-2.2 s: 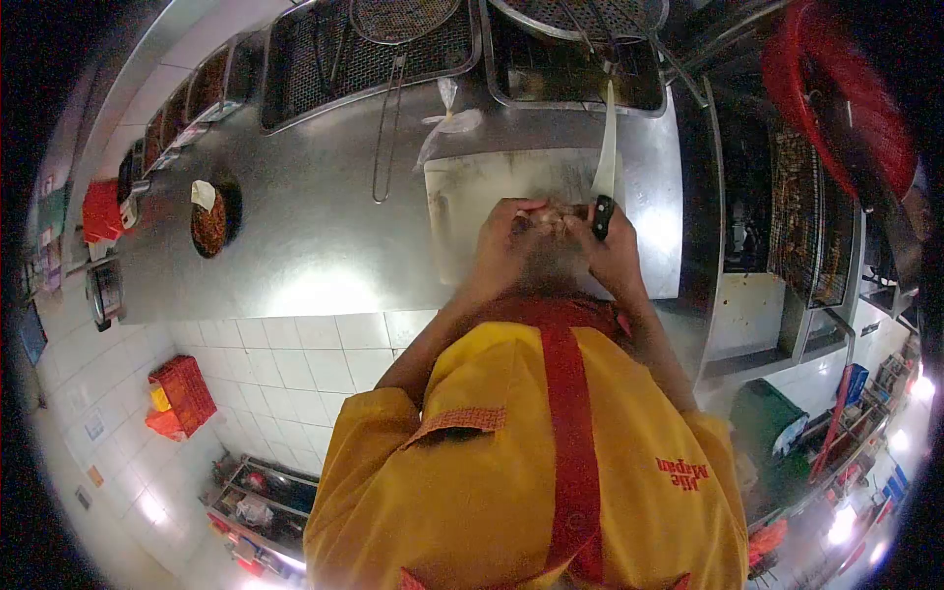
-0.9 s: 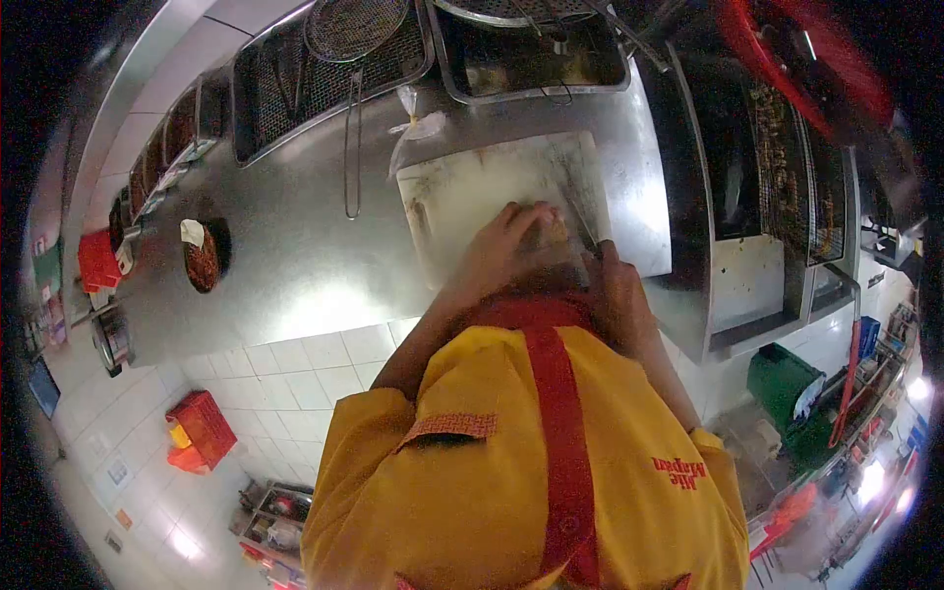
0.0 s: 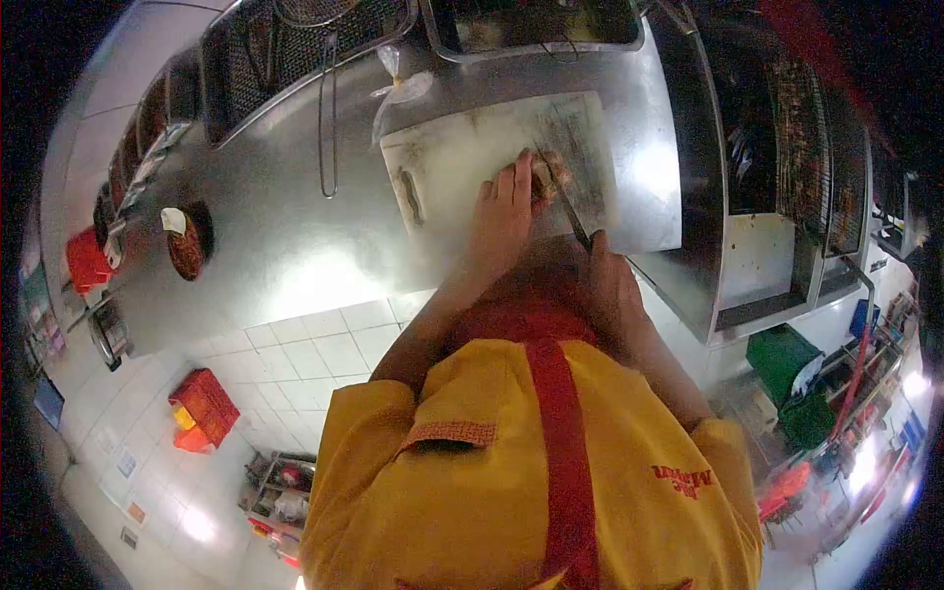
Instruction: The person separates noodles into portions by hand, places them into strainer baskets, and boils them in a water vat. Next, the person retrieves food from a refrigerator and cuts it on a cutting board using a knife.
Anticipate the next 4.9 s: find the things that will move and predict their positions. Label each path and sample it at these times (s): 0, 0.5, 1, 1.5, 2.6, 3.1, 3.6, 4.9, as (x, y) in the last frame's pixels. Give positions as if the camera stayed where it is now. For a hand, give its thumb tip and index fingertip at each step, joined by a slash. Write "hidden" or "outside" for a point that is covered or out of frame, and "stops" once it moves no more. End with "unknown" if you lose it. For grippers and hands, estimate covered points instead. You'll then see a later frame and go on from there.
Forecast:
black-handled kitchen knife: (571, 215) (562, 202) (553, 196) (562, 208) (551, 213) (547, 225) (543, 223) (539, 223)
piece of cooked chicken: (546, 183) (528, 155) (501, 163) (519, 173) (499, 202) (501, 194) stops
left hand: (537, 198)/(524, 152) (536, 185)/(510, 141) (515, 184)/(497, 141) (504, 195)/(514, 165) (491, 162)/(486, 148) (533, 133)/(514, 119) (536, 135)/(519, 119) (531, 129)/(516, 112)
right hand: (579, 252)/(594, 251) (569, 238)/(589, 226) (562, 230)/(580, 218) (579, 252)/(594, 241) (567, 247)/(590, 237) (574, 258)/(585, 229) (578, 252)/(583, 229) (571, 253)/(580, 223)

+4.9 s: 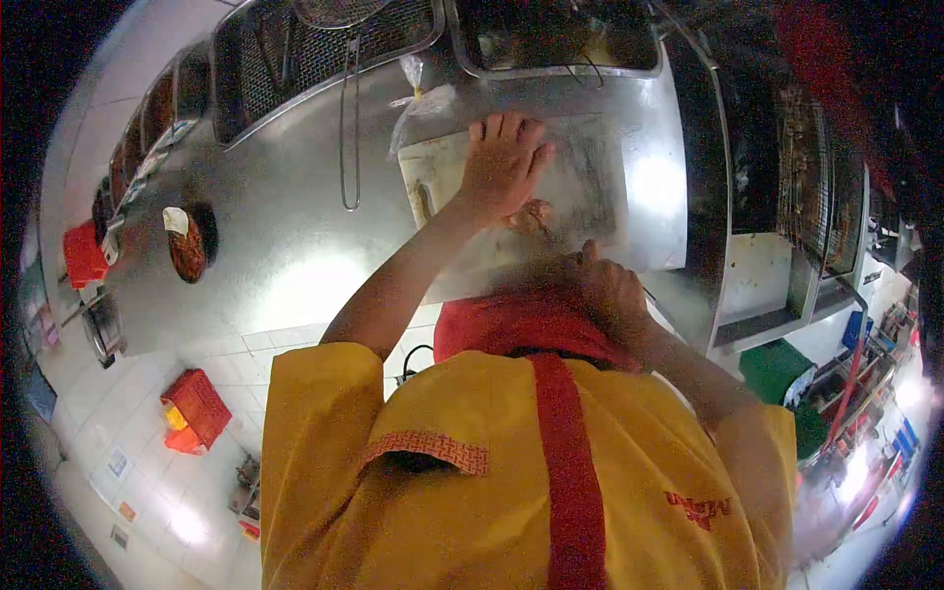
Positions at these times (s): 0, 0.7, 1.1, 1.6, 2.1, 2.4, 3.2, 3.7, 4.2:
black-handled kitchen knife: (555, 242) (552, 240) (554, 238) (555, 240) (568, 258) (570, 259) (557, 247) stops
left hand: (551, 150)/(538, 132) (547, 144)/(537, 127) (544, 146)/(534, 129) (545, 147)/(537, 129) (572, 174)/(563, 149) (573, 172)/(564, 149) (538, 215)/(508, 204) (528, 230)/(530, 207) (542, 226)/(513, 206)
right hand: (583, 272)/(592, 243) (583, 272)/(589, 239) (582, 264)/(590, 235) (580, 271)/(592, 241) (591, 290)/(599, 267) (589, 278)/(596, 272) (567, 277)/(590, 268) (562, 277)/(573, 267) (567, 278)/(583, 268)

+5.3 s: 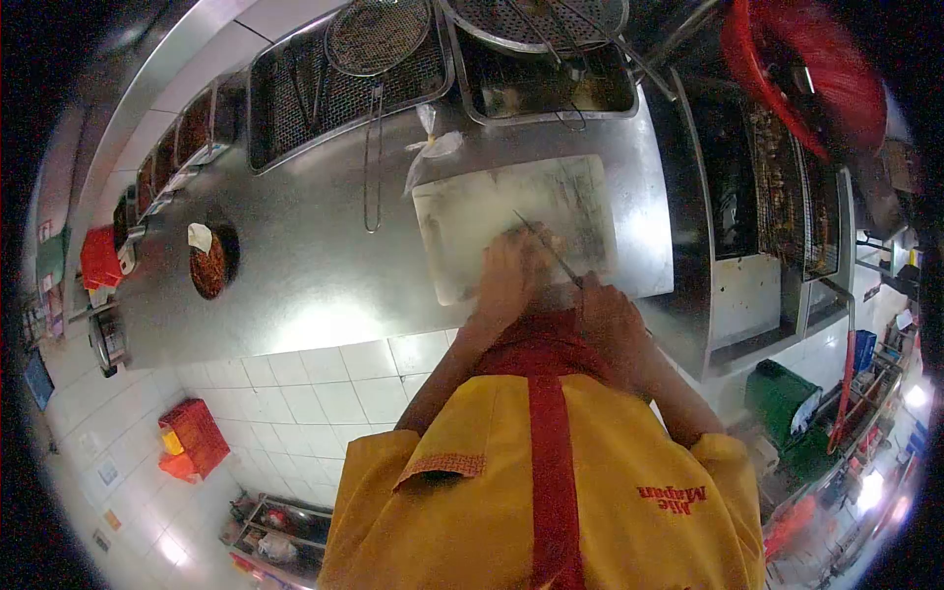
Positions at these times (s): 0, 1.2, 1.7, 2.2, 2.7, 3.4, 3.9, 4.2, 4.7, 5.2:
black-handled kitchen knife: (559, 261) (557, 280) (570, 263) (580, 247) (550, 263) (555, 270) (550, 266) (547, 263) (543, 260) (539, 252)
piece of cooked chicken: (537, 245) (536, 259) (534, 262) (529, 257) (524, 256) (525, 246) (523, 240) (520, 236) (517, 230) (511, 227)
left hand: (539, 261)/(521, 232) (534, 274)/(545, 242) (534, 269)/(532, 242) (528, 266)/(516, 235) (523, 263)/(516, 232) (521, 265)/(517, 240) (513, 266)/(517, 237) (513, 265)/(515, 239) (511, 264)/(514, 237) (511, 257)/(509, 234)
right hand: (577, 305)/(591, 289) (574, 289)/(581, 289) (583, 283)/(588, 285) (584, 282)/(594, 278) (565, 309)/(575, 289) (570, 305)/(589, 300) (567, 301)/(583, 287) (564, 307)/(582, 287) (560, 295)/(579, 279) (568, 285)/(570, 261)

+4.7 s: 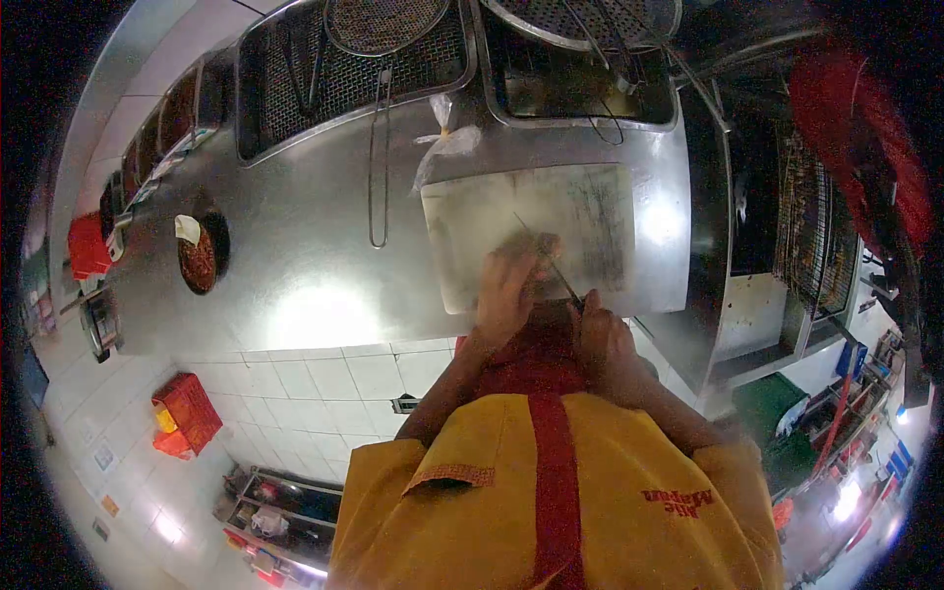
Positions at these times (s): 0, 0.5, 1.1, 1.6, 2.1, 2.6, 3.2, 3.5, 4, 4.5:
black-handled kitchen knife: (559, 274) (554, 263) (553, 265) (541, 259) (565, 239) (583, 270) (577, 276) (607, 264) (599, 274) (600, 285)
piece of cooked chicken: (540, 252) (534, 249) (535, 249) (527, 237) (536, 259) (555, 270) (563, 264) (580, 258) (588, 254) (589, 248)
left hand: (526, 277)/(532, 251) (527, 272)/(527, 249) (527, 272)/(528, 243) (523, 260)/(514, 233) (533, 278)/(533, 245) (542, 274)/(545, 242) (544, 258)/(541, 232) (564, 268)/(538, 249) (580, 258)/(570, 230) (567, 257)/(563, 235)
right hand: (575, 314)/(595, 297) (582, 298)/(587, 275) (571, 304)/(580, 285) (554, 285)/(566, 273) (571, 291)/(585, 282) (583, 312)/(593, 298) (580, 321)/(579, 300) (599, 317)/(609, 293) (608, 312)/(617, 301) (605, 326)/(623, 299)

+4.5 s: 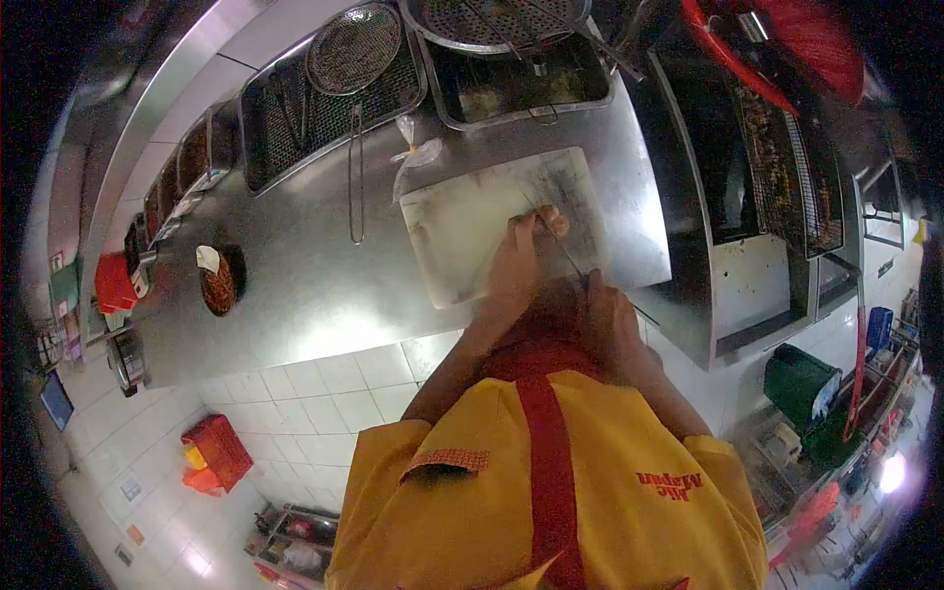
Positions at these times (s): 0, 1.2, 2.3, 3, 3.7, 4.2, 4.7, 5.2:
black-handled kitchen knife: (569, 260) (547, 262) (550, 256) (551, 278) (545, 277) (545, 284) (540, 282) (546, 289)
piece of cooked chicken: (549, 224) (523, 258) (523, 258) (523, 258) (523, 258) (523, 258) (523, 258) hidden
left hand: (538, 242)/(529, 220) (515, 172)/(503, 163) (537, 186)/(522, 155) (558, 204)/(548, 174) (550, 197)/(544, 166) (553, 196)/(544, 166) (555, 194)/(548, 161) (555, 225)/(545, 194)
right hand: (580, 298)/(595, 271) (581, 287)/(584, 256) (586, 287)/(577, 271) (576, 316)/(577, 283) (569, 307)/(571, 291) (567, 312)/(571, 287) (551, 306)/(555, 286) (562, 309)/(571, 286)

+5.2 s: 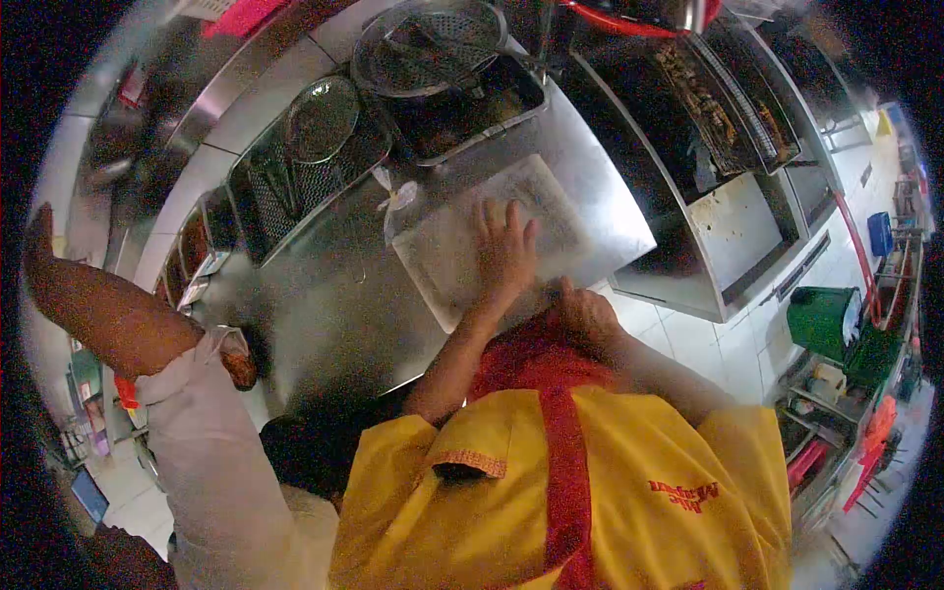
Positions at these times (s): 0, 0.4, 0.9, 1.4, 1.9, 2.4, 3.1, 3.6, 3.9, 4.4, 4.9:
black-handled kitchen knife: (543, 286) (538, 277) (551, 291) (542, 283) (539, 282) (559, 287) (486, 197) stops
left hand: (533, 225)/(516, 200) (524, 235)/(505, 203) (545, 245)/(530, 212) (534, 241)/(542, 210) (530, 238)/(539, 208) (547, 245)/(555, 209) (511, 273)/(486, 252) (487, 275)/(475, 250) (482, 279)/(470, 244) (488, 274)/(484, 236) (484, 269)/(485, 239)
right hand: (565, 305)/(567, 281) (563, 296)/(559, 277) (570, 308)/(572, 288) (562, 304)/(565, 278) (566, 305)/(567, 277) (588, 311)/(590, 293) (531, 242)/(533, 216) (500, 274)/(492, 248) (507, 265)/(497, 249) (518, 250)/(504, 241) (512, 247)/(500, 245)

